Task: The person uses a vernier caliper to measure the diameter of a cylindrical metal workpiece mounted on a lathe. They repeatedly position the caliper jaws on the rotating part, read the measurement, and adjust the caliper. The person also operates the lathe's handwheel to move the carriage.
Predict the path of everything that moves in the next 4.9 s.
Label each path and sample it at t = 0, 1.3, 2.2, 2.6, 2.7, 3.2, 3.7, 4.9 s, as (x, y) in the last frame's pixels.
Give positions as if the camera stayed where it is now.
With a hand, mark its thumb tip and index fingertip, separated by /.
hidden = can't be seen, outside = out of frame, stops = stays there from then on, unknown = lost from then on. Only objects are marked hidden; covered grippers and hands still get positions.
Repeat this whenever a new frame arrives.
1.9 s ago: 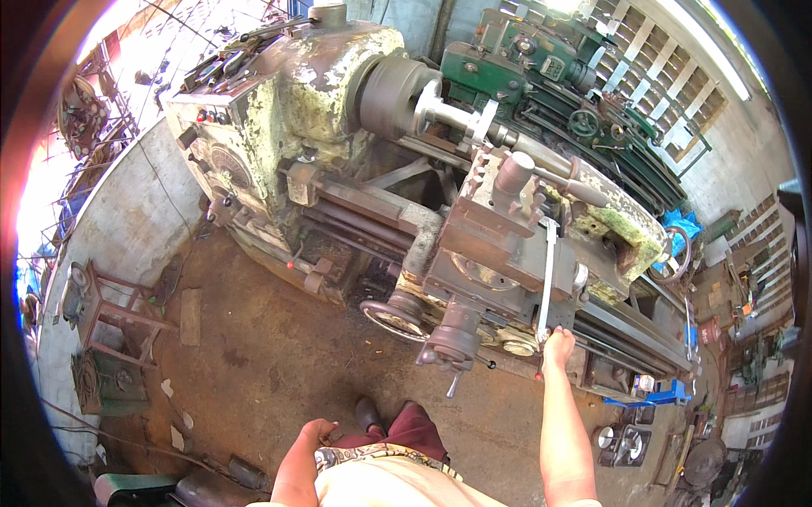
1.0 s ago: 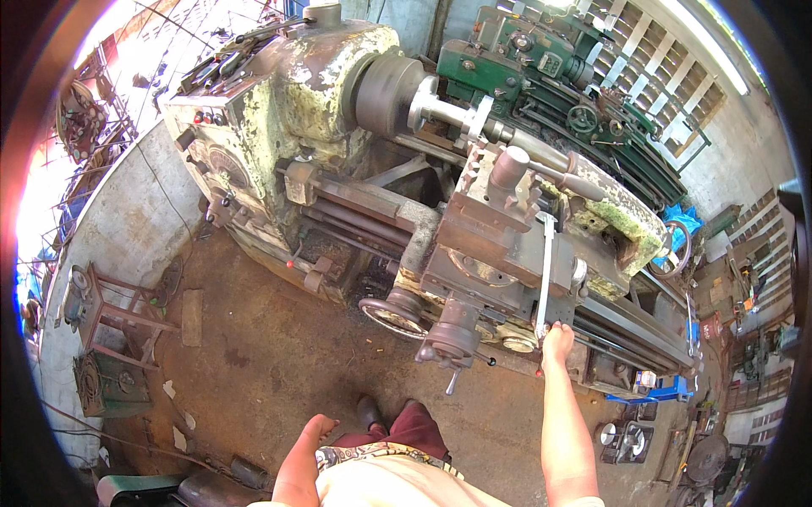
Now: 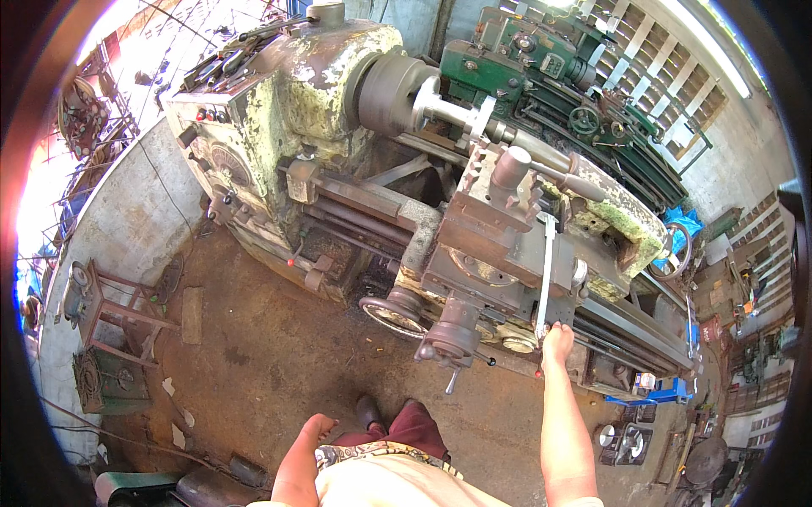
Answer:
left hand: (339, 421)/(330, 433) (340, 421)/(332, 435) (340, 422)/(333, 437) (341, 421)/(332, 436) (341, 422)/(332, 436) (319, 448)/(314, 447) (328, 408)/(326, 420) (324, 416)/(323, 428)

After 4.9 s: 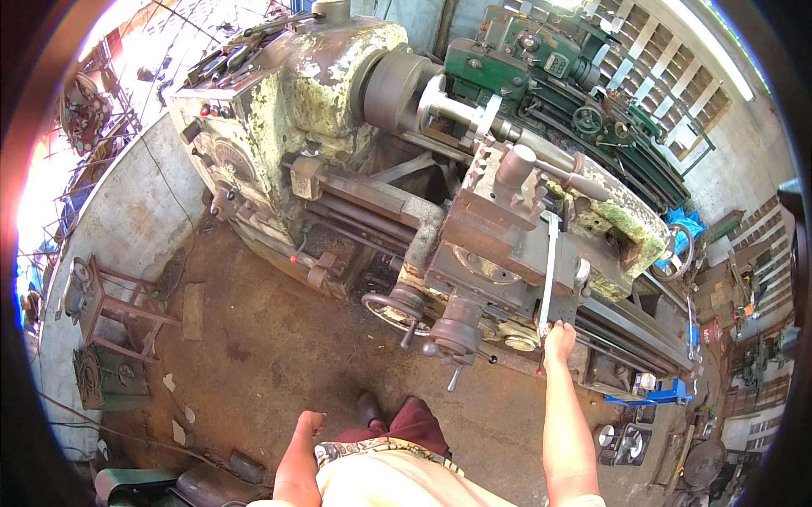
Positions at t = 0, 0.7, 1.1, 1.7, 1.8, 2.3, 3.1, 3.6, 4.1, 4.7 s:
left hand: (325, 413)/(323, 425) (326, 414)/(322, 425) (326, 414)/(322, 427) (327, 415)/(325, 427) (327, 416)/(324, 427) (327, 417)/(322, 428) (327, 415)/(324, 428) (256, 440)/(254, 441) (330, 408)/(330, 415) (326, 424)/(323, 426)

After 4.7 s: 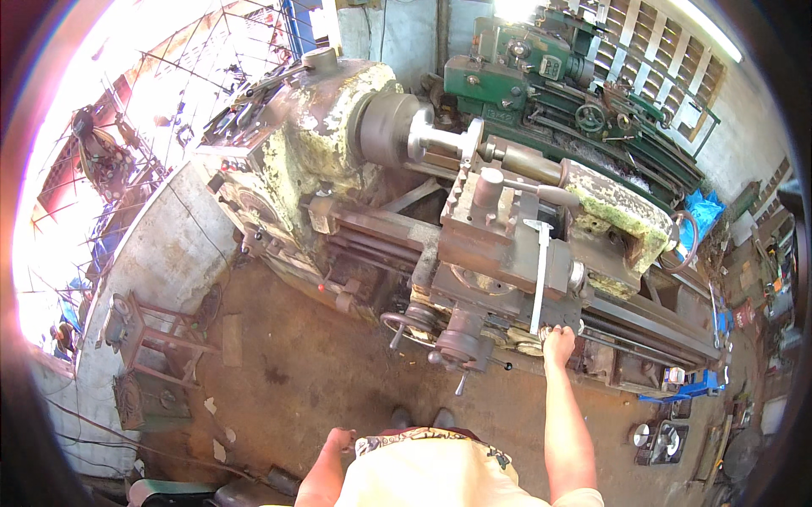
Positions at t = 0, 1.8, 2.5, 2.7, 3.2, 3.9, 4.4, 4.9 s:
left hand: (357, 434)/(355, 437) (372, 426)/(366, 431) (360, 432)/(358, 442) (363, 427)/(359, 437) (349, 393)/(347, 394) (398, 324)/(393, 339) (402, 328)/(394, 335) (393, 332)/(393, 336)
right hand: (559, 325)/(557, 335) (551, 325)/(550, 335) (551, 326)/(551, 336) (551, 327)/(551, 336) (547, 359)/(540, 364) (521, 379)/(512, 380) (526, 388)/(514, 386) (480, 380)/(461, 382)

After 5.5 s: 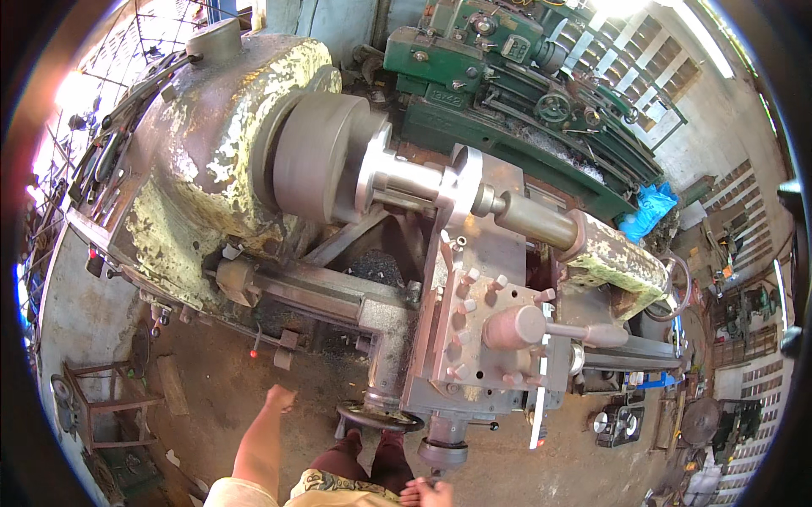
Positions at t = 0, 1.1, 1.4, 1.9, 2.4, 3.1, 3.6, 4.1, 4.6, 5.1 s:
steel vernier caliper: (542, 380) (542, 380) (542, 380) (538, 389) (664, 358) (524, 114) (477, 120) (489, 156) (474, 175) (461, 177)
left hand: (296, 387)/(293, 398) (246, 339)/(251, 339) (271, 354)/(273, 352) (498, 401)/(496, 410) (620, 402)/(606, 410) (534, 118)/(517, 110) (478, 153)/(454, 121) (476, 191)/(480, 186) (442, 234)/(453, 230) (432, 233)/(438, 221)
right hand: (416, 475)/(408, 480) (411, 460)/(414, 464) (385, 465)/(378, 471) (471, 502)/(462, 496) (661, 346)/(637, 340) (522, 122)/(518, 101) (478, 121)/(478, 102) (471, 136)/(470, 121) (454, 141)/(453, 129) (455, 139)/(450, 131)

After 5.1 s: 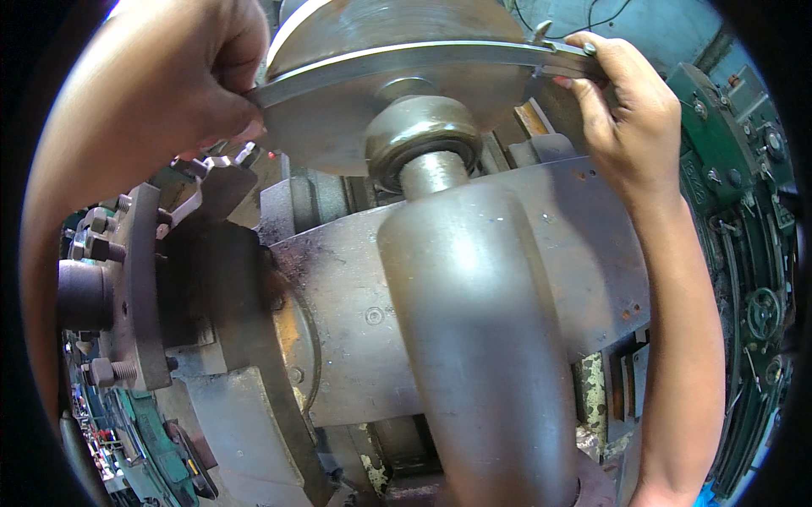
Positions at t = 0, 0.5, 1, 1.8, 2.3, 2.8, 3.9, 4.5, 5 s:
steel vernier caliper: (412, 56) (414, 66) (407, 70) (404, 71) (403, 74) (402, 78) (410, 75) stops
left hand: (232, 108)/(224, 87) (233, 125)/(225, 120) (228, 128)/(227, 117) (226, 135)/(219, 125) (229, 128)/(221, 119) (228, 126)/(223, 115) (238, 118)/(231, 94) (229, 134)/(215, 113) (234, 129)/(222, 100)
right hand: (584, 76)/(569, 40) (570, 76)/(569, 44) (570, 71)/(564, 49) (567, 74)/(564, 52) (564, 76)/(560, 51) (556, 85)/(558, 60) (569, 89)/(566, 60) (569, 82)/(565, 60) (572, 83)/(567, 59)

